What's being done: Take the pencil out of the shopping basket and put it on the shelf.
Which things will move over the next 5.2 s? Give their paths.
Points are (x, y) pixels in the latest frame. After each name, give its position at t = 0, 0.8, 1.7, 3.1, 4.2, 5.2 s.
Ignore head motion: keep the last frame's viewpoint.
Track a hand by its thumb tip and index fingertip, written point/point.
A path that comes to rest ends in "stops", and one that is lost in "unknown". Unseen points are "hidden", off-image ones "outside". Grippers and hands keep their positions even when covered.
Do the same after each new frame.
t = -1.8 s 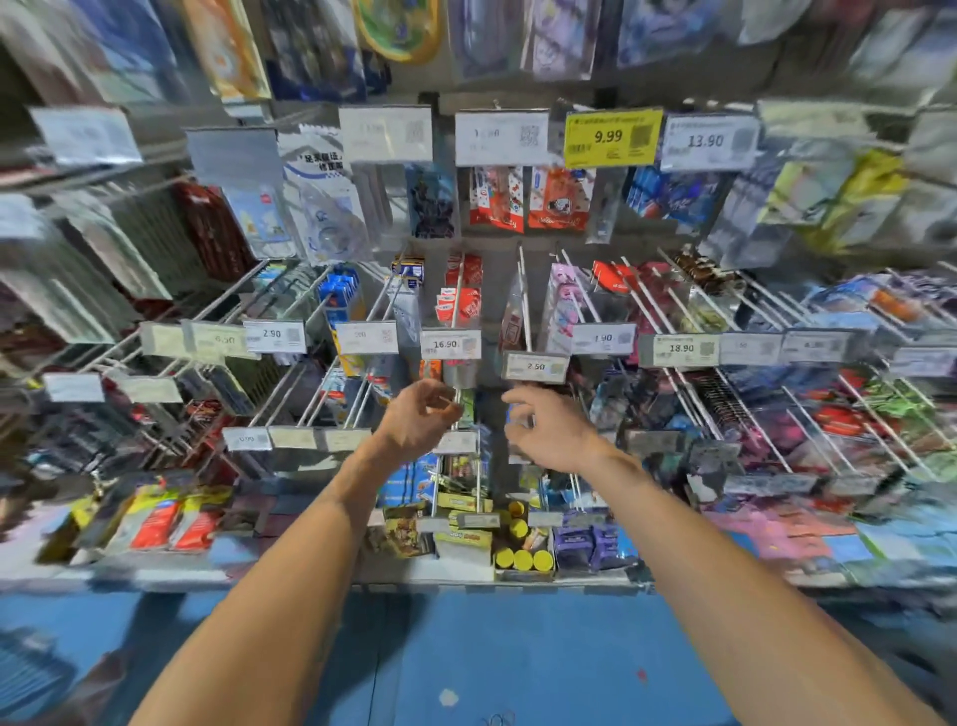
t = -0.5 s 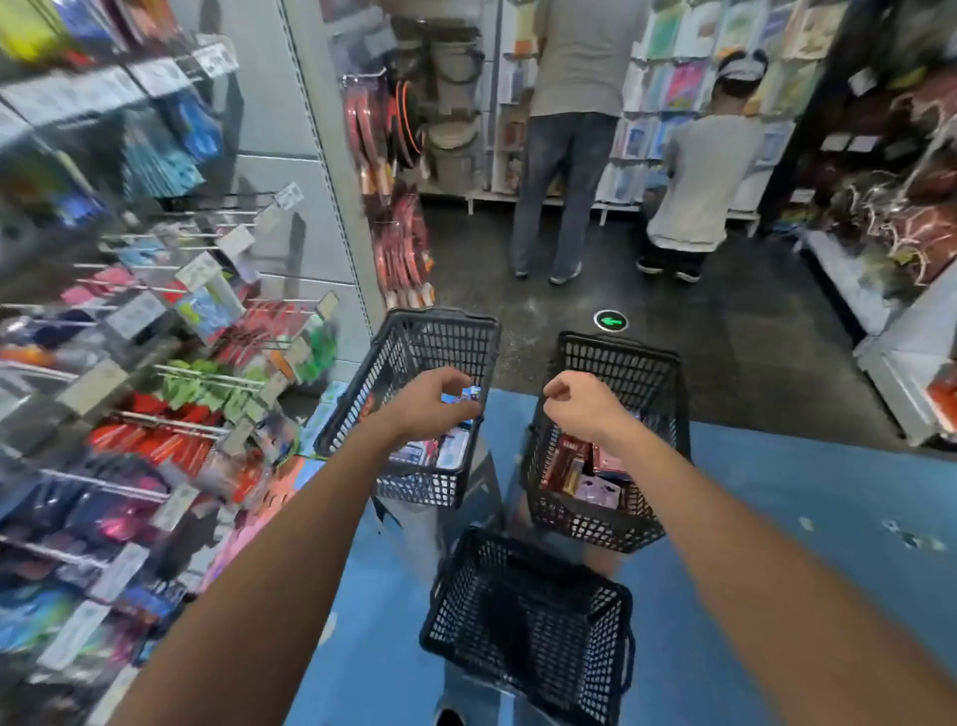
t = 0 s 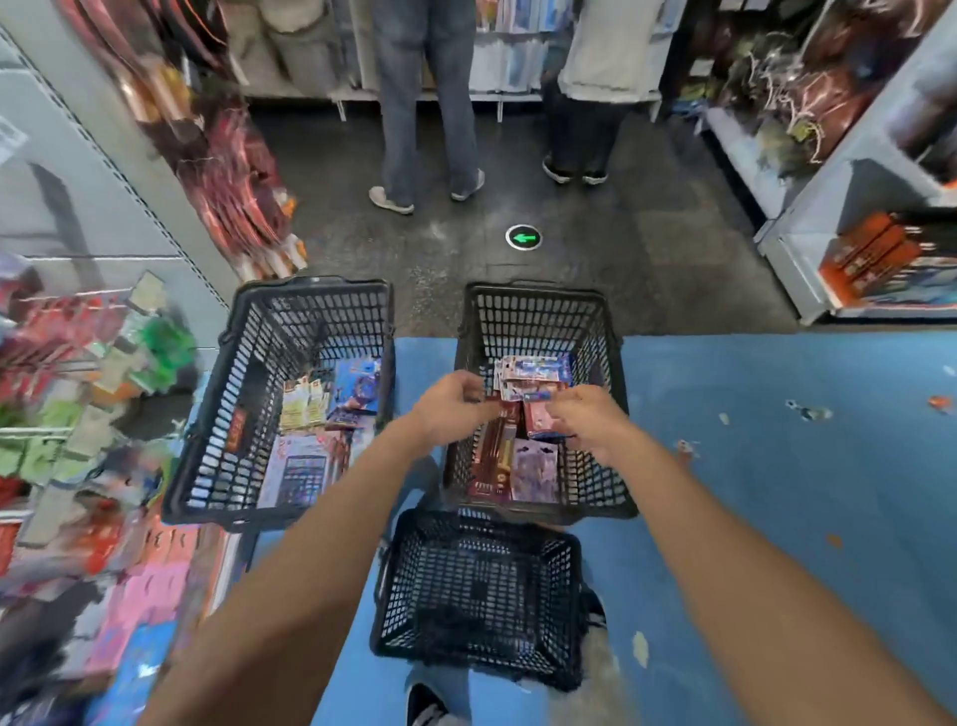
red pencil pack: (492, 452) (504, 439) (505, 435) (504, 407) (504, 441) (504, 413)
left hand: (500, 402)/(480, 385) (518, 442)/(486, 428) (528, 426)/(495, 415) (520, 415)/(497, 401) (520, 450)/(492, 443) (526, 392)/(497, 396)
right hand: (547, 412)/(552, 409) (516, 435)/(516, 437) (512, 427)/(504, 422) (530, 424)/(523, 427) (518, 413)/(509, 433) (523, 381)/(510, 394)

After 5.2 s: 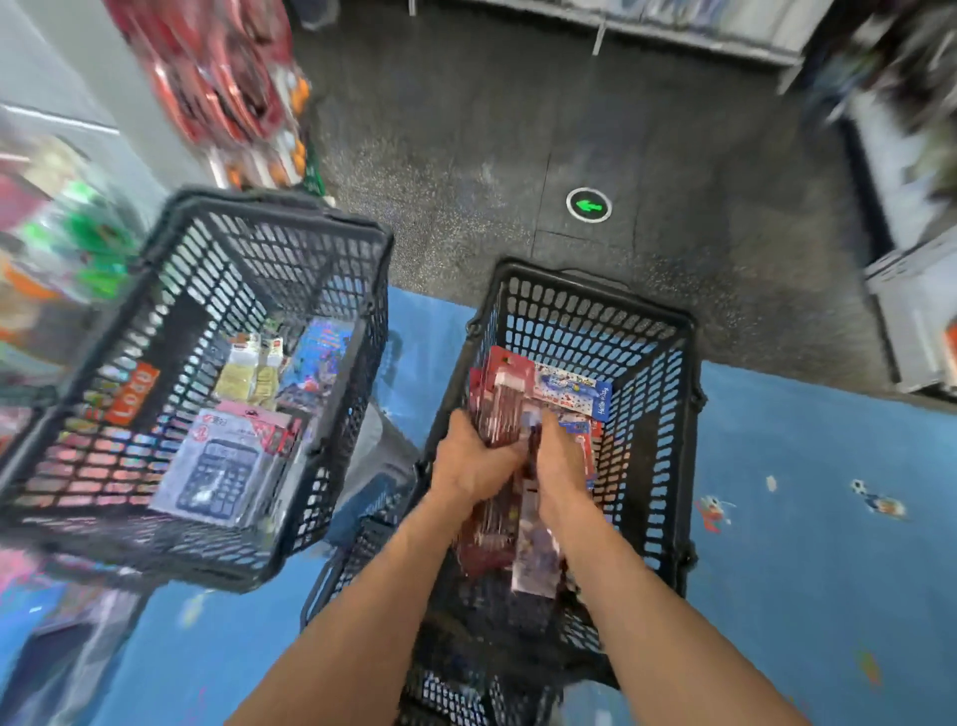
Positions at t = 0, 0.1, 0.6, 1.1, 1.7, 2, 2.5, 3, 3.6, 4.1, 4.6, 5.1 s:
red pencil pack: (498, 457) (477, 450) outside hidden hidden hidden outside outside outside outside outside outside
left hand: (538, 442)/(495, 426) (513, 431)/(485, 415) outside unknown
right hand: (540, 411)/(515, 425) (505, 392)/(488, 407) outside unknown

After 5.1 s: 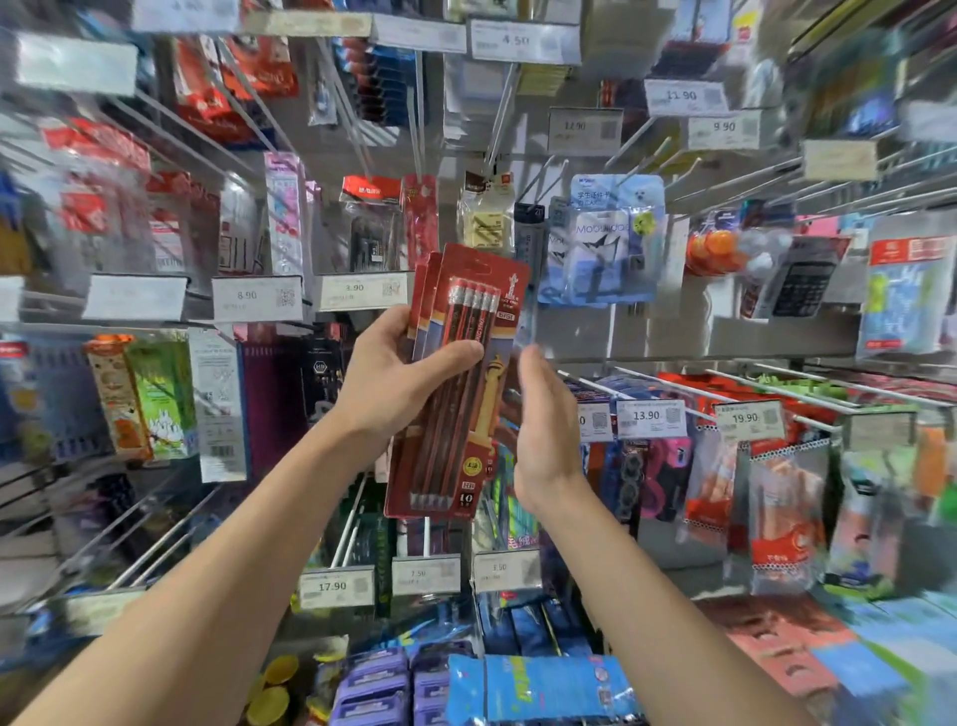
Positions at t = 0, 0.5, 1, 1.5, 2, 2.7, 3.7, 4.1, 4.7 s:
red pencil pack: (467, 389) (482, 381) (521, 406) (501, 444) (492, 426) (491, 398) hidden hidden hidden
red pencil pack: hidden (438, 352) (453, 393) (434, 387) (436, 392) (440, 396) (532, 424) (502, 437) (485, 421)
red pencil pack: hidden (411, 312) (407, 386) hidden hidden hidden (436, 379) (432, 384) (426, 383)
left hand: (475, 349)/(455, 324) (432, 294)/(454, 307) (420, 304)/(448, 314) (422, 300)/(448, 333) (426, 311)/(444, 336) (416, 313)/(444, 331) (419, 289)/(438, 302) (417, 298)/(441, 307) (419, 304)/(439, 305)
right hand: (511, 347)/(484, 348) (490, 375)/(500, 366) (533, 383)/(540, 405) (518, 428)/(518, 413) (496, 407)/(503, 392) (488, 410)/(503, 404) (515, 393)/(541, 380) (479, 409)/(511, 379) (479, 406)/(505, 389)

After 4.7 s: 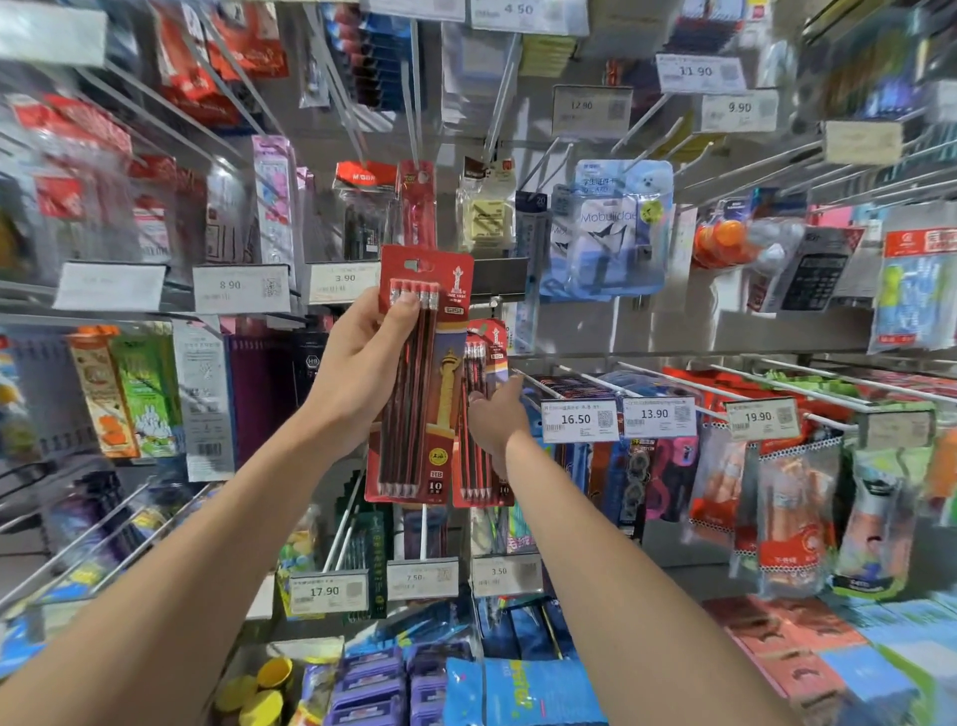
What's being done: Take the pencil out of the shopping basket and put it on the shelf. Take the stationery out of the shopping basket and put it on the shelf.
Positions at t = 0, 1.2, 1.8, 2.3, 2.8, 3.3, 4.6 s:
red pencil pack: (420, 377) (497, 434) (488, 431) (482, 413) (472, 399) (476, 402) hidden
14.90 price tag holder: (499, 277) (499, 277) (486, 275) (483, 277) (479, 275) (483, 313) hidden
left hand: (413, 294)/(435, 295) (435, 302)/(450, 278) (452, 332)/(447, 278) (451, 347)/(454, 296) (452, 359)/(459, 307) (437, 415)/(443, 401) unknown
right hand: (477, 402)/(504, 384) (497, 389)/(514, 353) (489, 393)/(513, 366) (483, 403)/(506, 378) (485, 410)/(512, 398) (478, 464)/(480, 476) unknown

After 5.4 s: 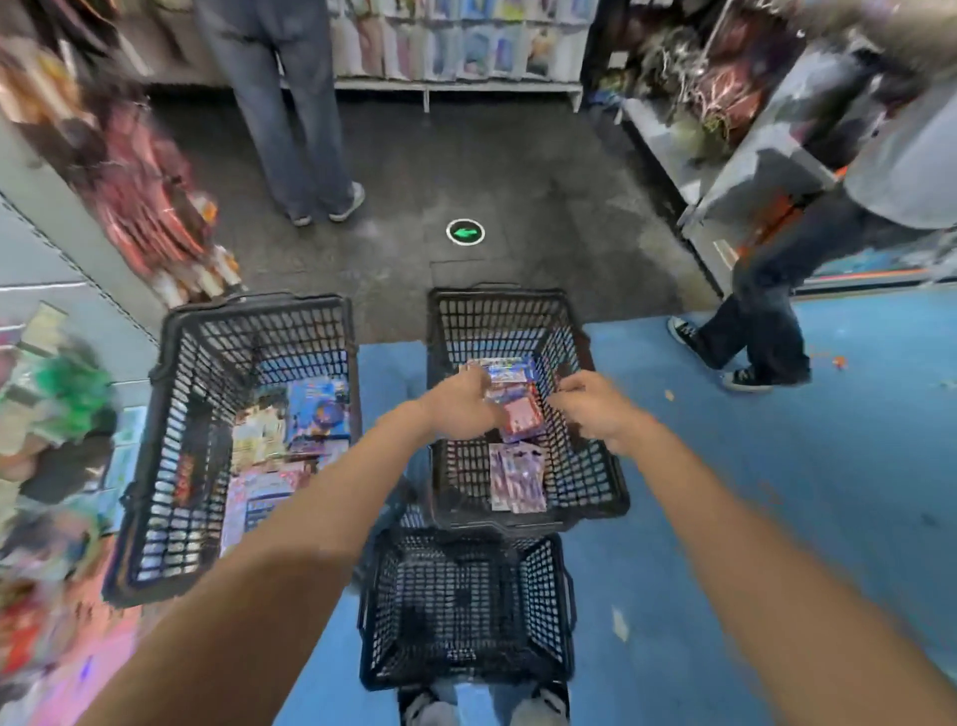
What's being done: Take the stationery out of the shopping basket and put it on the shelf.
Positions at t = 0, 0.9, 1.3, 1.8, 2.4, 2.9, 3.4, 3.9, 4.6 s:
lilac stationery pack: (519, 477) (527, 485) (515, 482) (514, 479) (511, 460) (455, 376) (161, 374) hidden hidden
pink stationery pack: hidden hidden hidden hidden hidden (427, 377) (108, 411) hidden hidden
left hand: (504, 408)/(497, 391) (529, 483)/(518, 477) (519, 476)/(507, 471) (515, 473)/(498, 466) (510, 440)/(501, 433) (445, 357)/(471, 363) (77, 303)/(127, 308) unknown
right hand: (545, 401)/(556, 397) (527, 471)/(531, 473) (514, 466)/(518, 469) (510, 465)/(513, 468) (508, 432)/(510, 435) (440, 360)/(443, 365) (59, 347)/(135, 362) unknown

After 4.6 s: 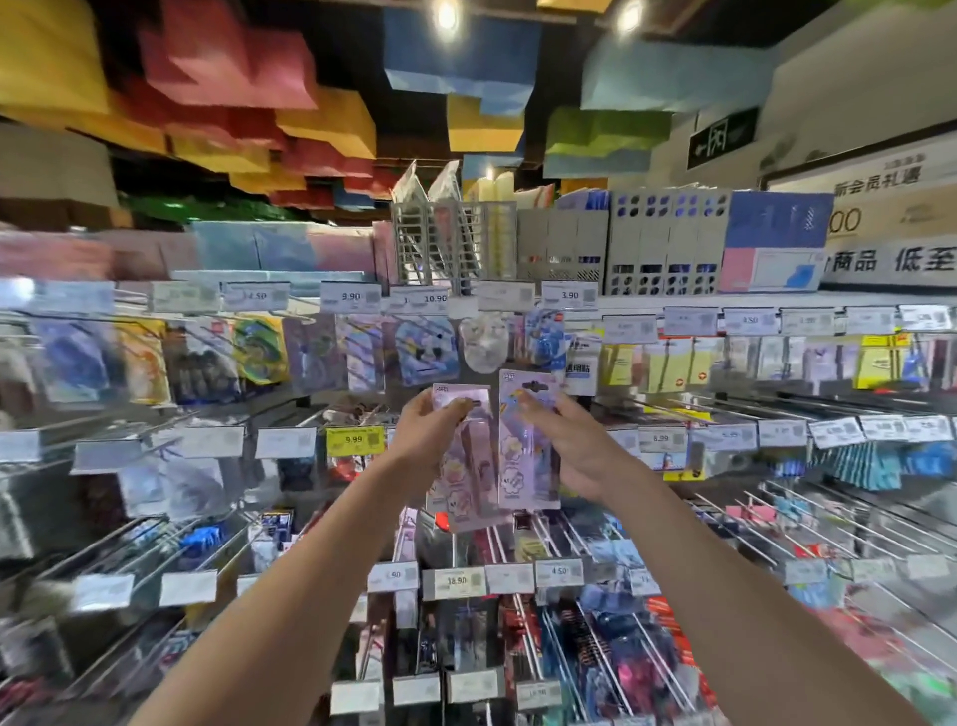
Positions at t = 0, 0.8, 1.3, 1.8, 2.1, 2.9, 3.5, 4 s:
lilac stationery pack: (528, 439) (390, 400) (343, 363) (362, 363) (362, 357) (352, 344) (343, 332) hidden
pink stationery pack: (467, 454) (333, 410) (296, 367) (312, 372) (318, 374) (339, 365) (388, 378) (351, 367)
pink stationery pack: hidden (314, 411) (277, 372) (289, 386) (290, 389) (311, 380) (308, 370) (307, 371)
9.90 price tag holder: (350, 296) (350, 296) (339, 274) stops
left hand: (474, 393)/(451, 398) (331, 346)/(341, 366) (303, 305)/(329, 280) (315, 311)/(331, 273) (319, 317)/(332, 275) (337, 311)/(328, 272) (303, 317)/(326, 275) (316, 326)/(328, 270)
right hand: (516, 397)/(515, 392) (393, 379)/(394, 373) (339, 338)/(350, 337) (356, 344)/(362, 345) (370, 344)/(369, 355) (350, 345)/(359, 349) (396, 354)/(400, 348) (361, 329)/(360, 336)

